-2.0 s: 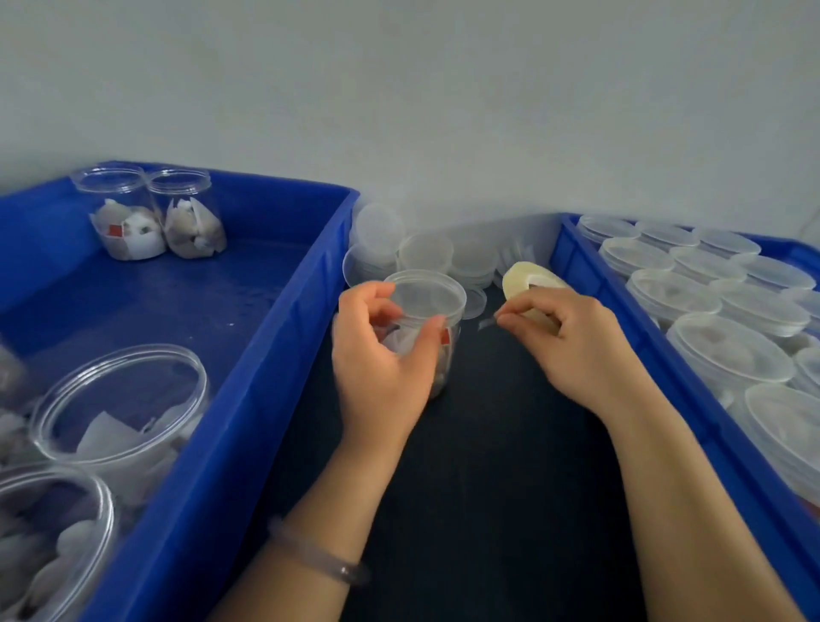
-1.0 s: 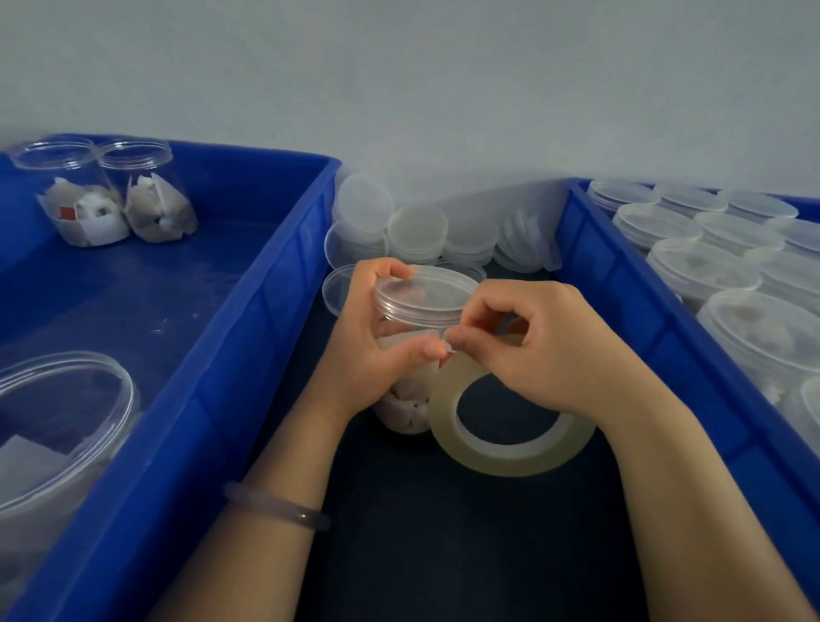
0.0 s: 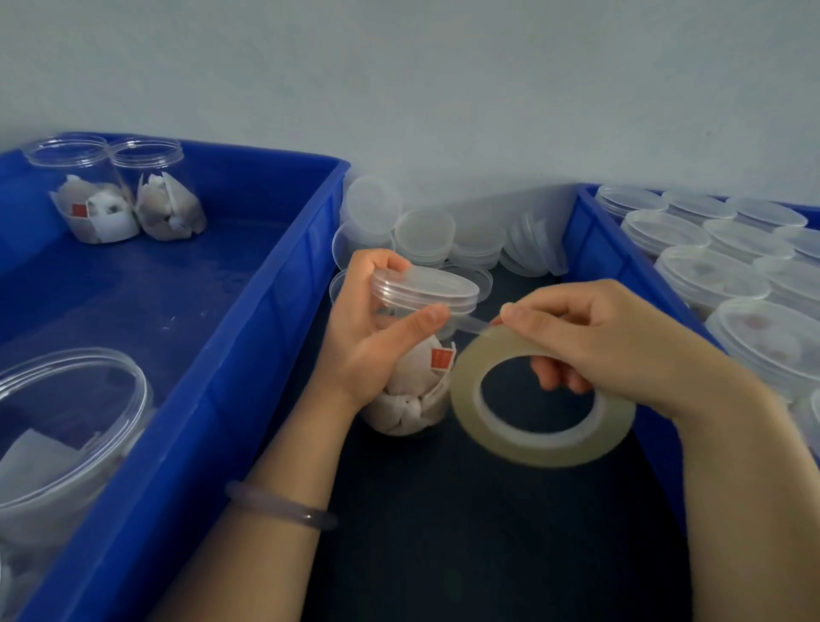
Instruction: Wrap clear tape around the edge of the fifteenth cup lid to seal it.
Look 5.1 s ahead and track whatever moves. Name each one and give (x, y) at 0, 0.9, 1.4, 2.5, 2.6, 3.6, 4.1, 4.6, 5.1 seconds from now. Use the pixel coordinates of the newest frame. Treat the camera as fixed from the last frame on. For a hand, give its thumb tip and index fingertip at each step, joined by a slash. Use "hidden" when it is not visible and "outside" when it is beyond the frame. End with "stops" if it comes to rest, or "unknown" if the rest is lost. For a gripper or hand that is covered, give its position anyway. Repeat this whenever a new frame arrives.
clear lidded cup of sachets: (416, 353) (418, 359) (436, 372) (438, 362) (434, 365) (432, 334) (437, 352) (448, 340) (438, 351)
roll of clear tape: (542, 394) (518, 327) (566, 387) (598, 363) (600, 364) (577, 368) (594, 367) (592, 355) (577, 346)
left hand: (441, 307)/(418, 272) (424, 287)/(422, 272) (458, 322)/(427, 261) (468, 305)/(466, 281) (465, 298)/(478, 284) (459, 268)/(437, 254) (460, 284)/(468, 276) (459, 294)/(441, 249) (472, 300)/(446, 265)
right hand: (499, 308)/(483, 338) (472, 291)/(484, 298) (497, 326)/(457, 285) (521, 311)/(491, 278) (518, 315)/(488, 255) (545, 306)/(499, 278) (524, 319)/(505, 288) (516, 317)/(492, 264) (524, 319)/(492, 270)

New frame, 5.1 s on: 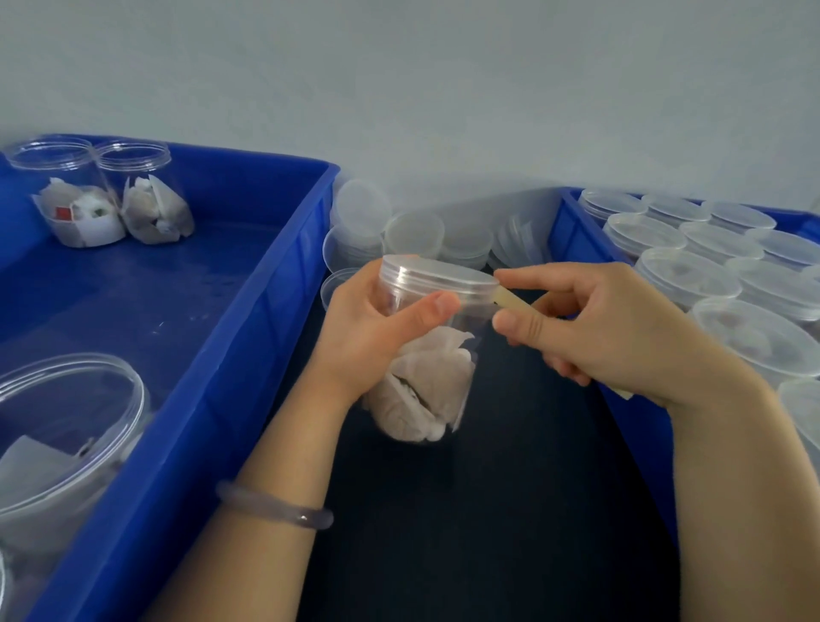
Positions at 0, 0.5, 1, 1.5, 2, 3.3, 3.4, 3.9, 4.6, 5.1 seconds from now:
clear lidded cup of sachets: (429, 351) (442, 360) (432, 328) (429, 346) (431, 352) (418, 368) (420, 366) (411, 363) (407, 381) (410, 402)
roll of clear tape: (561, 344) (566, 360) (530, 339) (552, 326) (543, 346) (503, 337) (501, 336) (490, 328) (485, 319) (498, 316)
left hand: (462, 301)/(436, 268) (464, 303)/(451, 264) (483, 301)/(424, 242) (459, 298)/(438, 259) (462, 320)/(390, 234) (465, 380)/(434, 262) (470, 381)/(449, 266) (448, 373)/(446, 278) (472, 371)/(452, 285) (446, 323)/(457, 298)
right hand: (512, 319)/(481, 273) (508, 320)/(469, 276) (447, 323)/(444, 248) (513, 308)/(488, 284) (464, 319)/(459, 284) (456, 354)/(439, 298) (454, 352)/(441, 292) (448, 355)/(439, 303) (445, 344)/(441, 269) (439, 363)/(439, 284)

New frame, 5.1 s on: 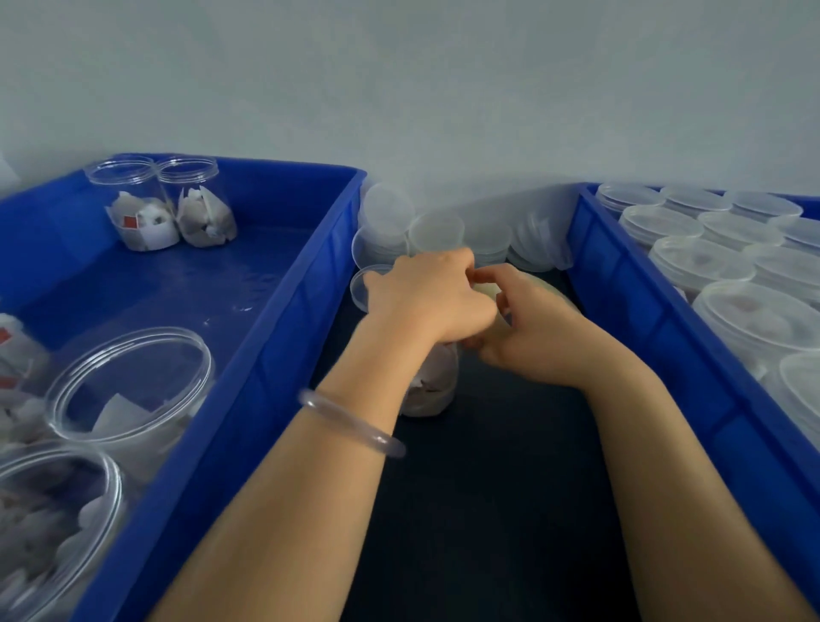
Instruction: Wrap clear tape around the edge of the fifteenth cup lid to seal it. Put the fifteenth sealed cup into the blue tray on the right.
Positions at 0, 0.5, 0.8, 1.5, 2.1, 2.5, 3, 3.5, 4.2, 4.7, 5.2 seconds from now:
clear lidded cup of sachets: (432, 378) (437, 381) (439, 376) (413, 323) (416, 324) (425, 331) (456, 281) outside outside hidden hidden
roll of clear tape: (512, 301) (490, 329) (491, 340) (504, 367) (517, 375) stops
left hand: (464, 307)/(474, 285) (488, 284)/(472, 283) (468, 282)/(459, 269) (373, 257)/(396, 262) (388, 271)/(413, 262) (402, 279)/(424, 262) (422, 215)/(455, 200) outside outside (809, 235)/(812, 239) (319, 167)/(331, 175)
right hand: (457, 343)/(458, 273) (484, 338)/(478, 298) (475, 360)/(452, 319) (422, 367)/(451, 359) (424, 314)/(452, 277) (465, 239)/(433, 274) (496, 218)/(481, 195) outside outside outside/(800, 237) (345, 182)/(341, 169)

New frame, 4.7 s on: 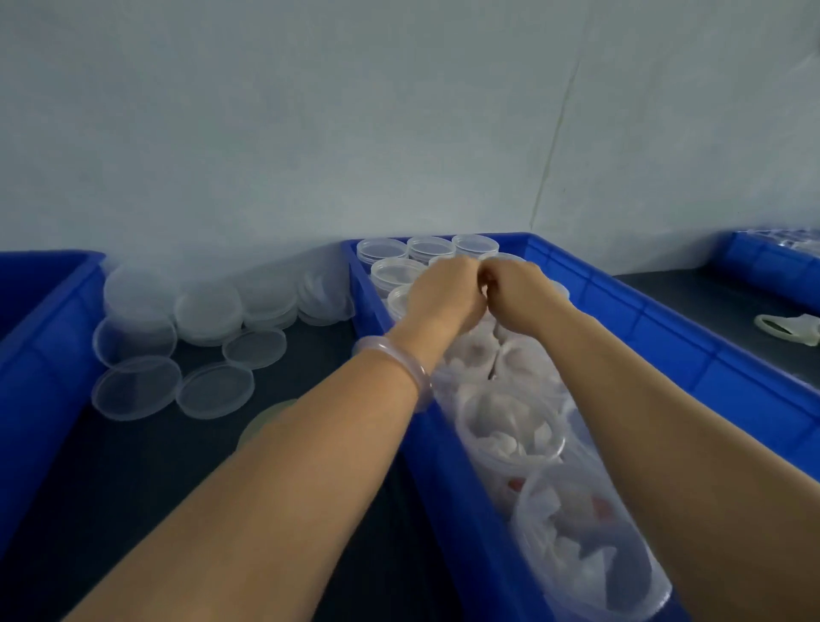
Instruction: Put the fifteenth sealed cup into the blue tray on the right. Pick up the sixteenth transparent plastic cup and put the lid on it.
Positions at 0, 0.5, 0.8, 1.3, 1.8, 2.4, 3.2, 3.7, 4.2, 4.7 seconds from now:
clear plastic cup of sachets: outside outside outside outside (199, 353) (205, 430) (195, 446) (197, 455) (197, 455) (190, 463)
translucent round plastic lid: (215, 390) (215, 390) (215, 390) (215, 390) hidden hidden (112, 403) (109, 415) (108, 421) (117, 422)
left hand: (471, 278)/(479, 279) outside outside outside (96, 281)/(74, 291) (64, 384)/(129, 372) (41, 394)/(136, 396) (64, 413)/(115, 422) (112, 410)/(133, 417) (124, 410)/(147, 407)
right hand: (493, 277)/(476, 276) (21, 288)/(20, 270) outside outside (93, 396)/(175, 317) (223, 410)/(223, 406) (49, 428)/(59, 376) (66, 455)/(44, 401) (62, 468)/(32, 422) (56, 467)/(66, 387)

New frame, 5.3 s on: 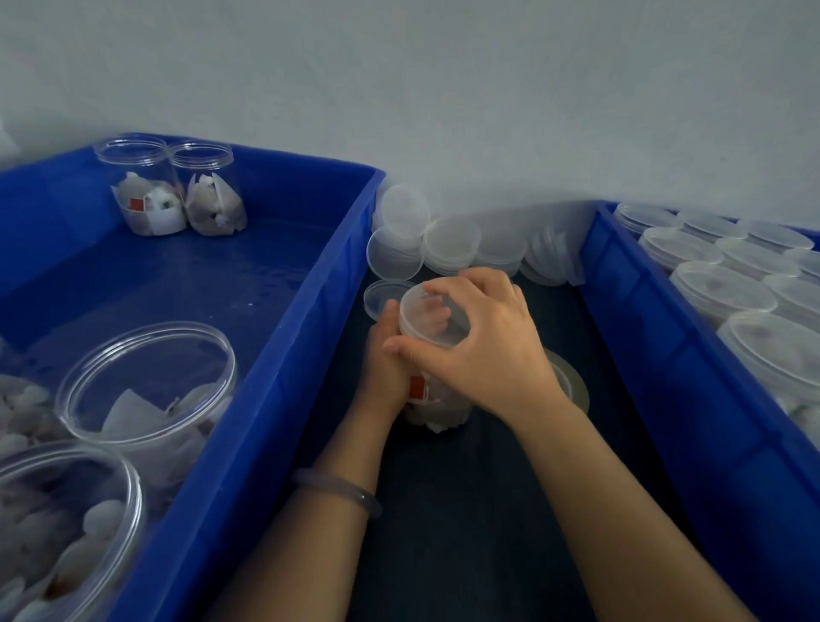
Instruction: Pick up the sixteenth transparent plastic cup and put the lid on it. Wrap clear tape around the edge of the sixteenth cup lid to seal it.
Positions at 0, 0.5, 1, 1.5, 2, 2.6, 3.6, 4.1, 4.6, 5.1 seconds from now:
roll of clear tape: (545, 391) (545, 391) (545, 391) (523, 390) (520, 383) (530, 388) (514, 396) (546, 372) (528, 306) (516, 312)
clear plastic cup of sachets: (437, 372) (443, 365) (439, 347) (445, 327) stops
translucent round plastic lid: (439, 314) (445, 313) (441, 302) (449, 290) stops
left hand: (403, 303)/(450, 318) (421, 310)/(442, 320) (391, 304)/(422, 313) (494, 386)/(494, 352) (506, 410)/(494, 356) (486, 395)/(488, 370) (481, 392)/(483, 403) (490, 386)/(496, 396) (502, 331)/(447, 271) (494, 340)/(433, 286)
right hand: (388, 346)/(419, 282) (406, 345)/(413, 288) (455, 341)/(493, 290) (500, 410)/(492, 382) (518, 412)/(498, 378) (500, 417)/(495, 383) (495, 416)/(495, 361) (517, 390)/(505, 379) (495, 323)/(488, 328) (483, 320)/(481, 334)

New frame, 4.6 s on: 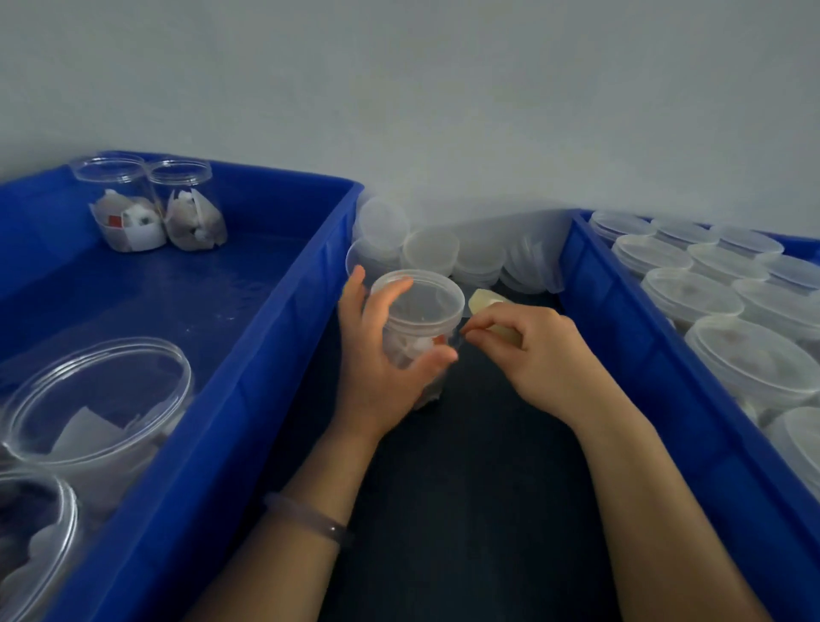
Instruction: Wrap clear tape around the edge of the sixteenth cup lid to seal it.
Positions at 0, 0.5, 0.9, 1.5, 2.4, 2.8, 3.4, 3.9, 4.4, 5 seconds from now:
roll of clear tape: (495, 314) (483, 320) (484, 327) (485, 327) (499, 322) (530, 326) (579, 373) (539, 374) (573, 358) (539, 335)
clear plastic cup of sachets: (416, 339) (417, 338) (416, 341) (415, 345) (420, 353) (439, 368) (454, 382) (436, 357) (444, 367) (447, 360)
translucent round plastic lid: (418, 298) (418, 299) (417, 300) (414, 301) (422, 301) (449, 298) (473, 310) (452, 297) stops
left hand: (464, 340)/(413, 281) (462, 349)/(402, 297) (448, 330)/(400, 293) (461, 347)/(394, 296) (448, 322)/(408, 287) (444, 304)/(439, 284) (493, 327)/(456, 267) (494, 329)/(432, 265) (473, 307)/(462, 286) (481, 311)/(440, 253)
right hand: (463, 332)/(455, 338) (451, 329)/(448, 343) (451, 327)/(454, 342) (452, 340)/(451, 351) (443, 324)/(460, 330) (519, 322)/(494, 296) (510, 346)/(481, 307) (462, 371)/(456, 289) (506, 320)/(490, 269) (467, 326)/(459, 295)

